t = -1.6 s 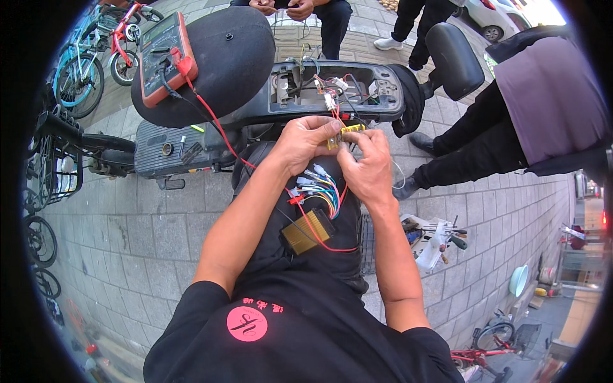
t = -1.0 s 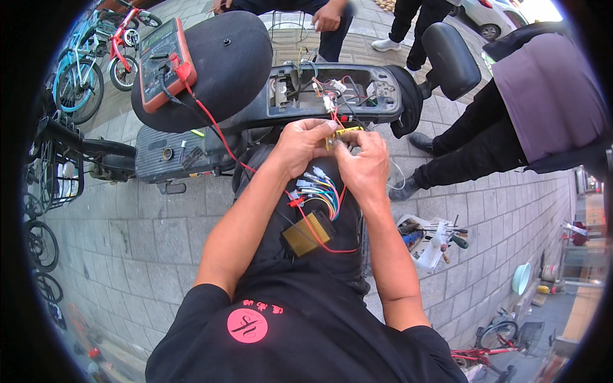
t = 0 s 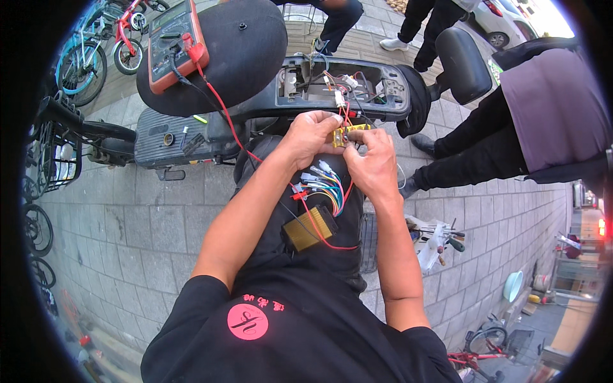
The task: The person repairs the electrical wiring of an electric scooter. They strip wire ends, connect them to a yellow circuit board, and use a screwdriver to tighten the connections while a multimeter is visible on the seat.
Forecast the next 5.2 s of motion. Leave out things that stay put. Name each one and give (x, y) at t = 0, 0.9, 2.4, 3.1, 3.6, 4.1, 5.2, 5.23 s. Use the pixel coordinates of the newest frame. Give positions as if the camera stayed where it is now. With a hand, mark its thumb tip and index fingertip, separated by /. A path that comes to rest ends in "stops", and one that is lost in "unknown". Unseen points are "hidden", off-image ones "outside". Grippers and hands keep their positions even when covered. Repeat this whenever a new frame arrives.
right hand: (349, 146)/(352, 138) (348, 145)/(352, 137) (345, 138)/(369, 124) (345, 138)/(369, 124) (345, 137)/(368, 123) (346, 136)/(359, 123) (345, 135)/(351, 127) (344, 135)/(351, 127)

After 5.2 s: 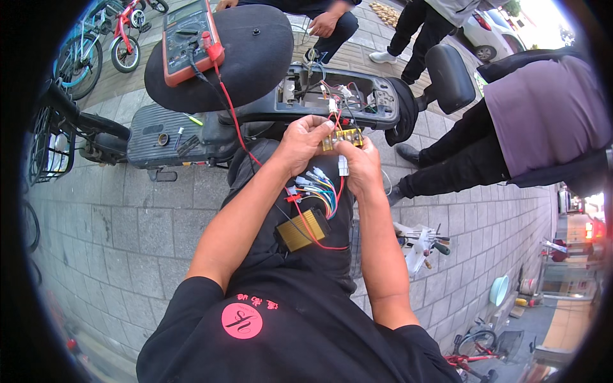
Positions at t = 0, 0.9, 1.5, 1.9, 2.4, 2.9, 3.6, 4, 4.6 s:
left hand: (331, 121)/(331, 124) (333, 127)/(335, 126) (334, 139)/(338, 133) (334, 147)/(333, 140) (337, 145)/(333, 141) (330, 149)/(332, 139) (335, 147)/(335, 135) stops
right hand: (337, 142)/(343, 134) (339, 142)/(337, 136) (338, 143)/(340, 138) (333, 146)/(340, 139) (327, 128)/(339, 126) (306, 79)/(311, 72) (336, 126)/(335, 118) (335, 150)/(334, 141) (340, 150)/(340, 142)

